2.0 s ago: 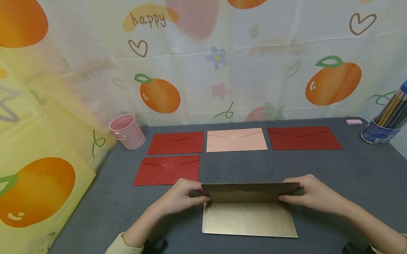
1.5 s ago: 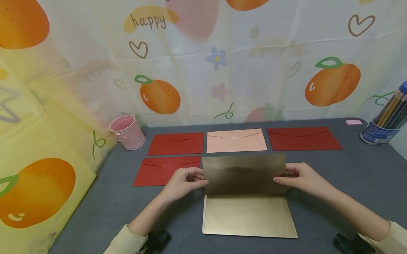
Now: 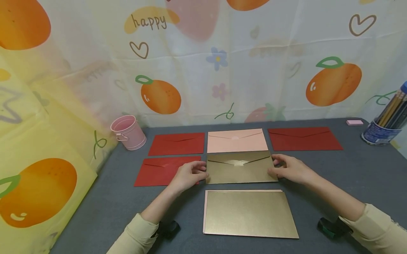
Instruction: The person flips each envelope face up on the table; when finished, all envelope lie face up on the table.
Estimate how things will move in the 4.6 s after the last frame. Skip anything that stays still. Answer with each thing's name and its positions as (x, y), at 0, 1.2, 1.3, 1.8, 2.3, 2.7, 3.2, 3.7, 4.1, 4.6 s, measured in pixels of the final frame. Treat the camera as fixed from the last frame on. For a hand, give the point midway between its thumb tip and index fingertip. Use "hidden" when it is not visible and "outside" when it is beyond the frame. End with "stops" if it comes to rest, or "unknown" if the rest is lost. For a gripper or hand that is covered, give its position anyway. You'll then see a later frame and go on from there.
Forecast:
gold envelope: (249, 214) (249, 214) (249, 214) (249, 214) (250, 214) (251, 211) (250, 199) (248, 196) (248, 194) (249, 186)
left hand: (204, 169) (227, 211) (227, 215) (225, 218) (225, 216) (224, 213) (217, 202) (214, 196) (212, 197) (206, 193)
right hand: (265, 163) (262, 200) (262, 205) (263, 215) (263, 215) (265, 213) (269, 202) (271, 196) (271, 196) (277, 189)

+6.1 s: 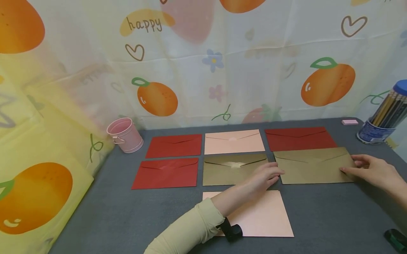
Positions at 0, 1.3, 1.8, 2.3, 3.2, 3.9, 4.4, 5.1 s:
peach-pink envelope: (252, 214) (252, 214) (252, 214) (252, 214) (246, 208) (246, 203) (238, 199) (191, 200)
left hand: (276, 167) (253, 194) (235, 217) (233, 218) (229, 215) (220, 200) (210, 193) (164, 174)
right hand: (344, 162) (269, 192) (259, 216) (259, 217) (264, 214) (268, 204) (262, 197) (215, 189)

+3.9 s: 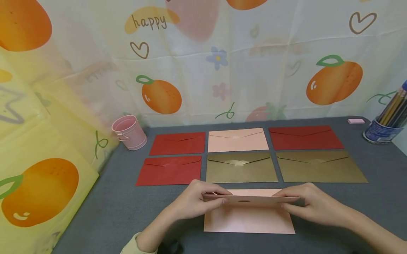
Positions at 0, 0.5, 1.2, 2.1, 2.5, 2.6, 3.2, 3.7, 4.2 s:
peach-pink envelope: (251, 201) (242, 197) (196, 197) (152, 206) stops
left hand: (224, 198) (214, 190) (168, 172) (133, 187) (134, 188) (134, 188) (196, 190) (216, 212) (216, 213)
right hand: (271, 203) (266, 195) (218, 187) (185, 194) (187, 194) (189, 193) (226, 191) (261, 213) (262, 213)

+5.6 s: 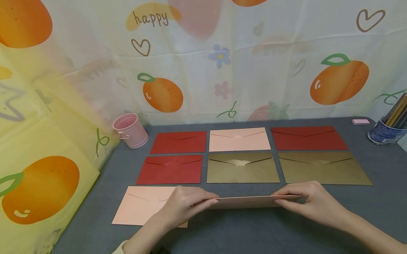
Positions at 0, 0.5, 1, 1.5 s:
left hand: (214, 201) (210, 190) (208, 185) unknown
right hand: (271, 201) (271, 193) (263, 190) unknown

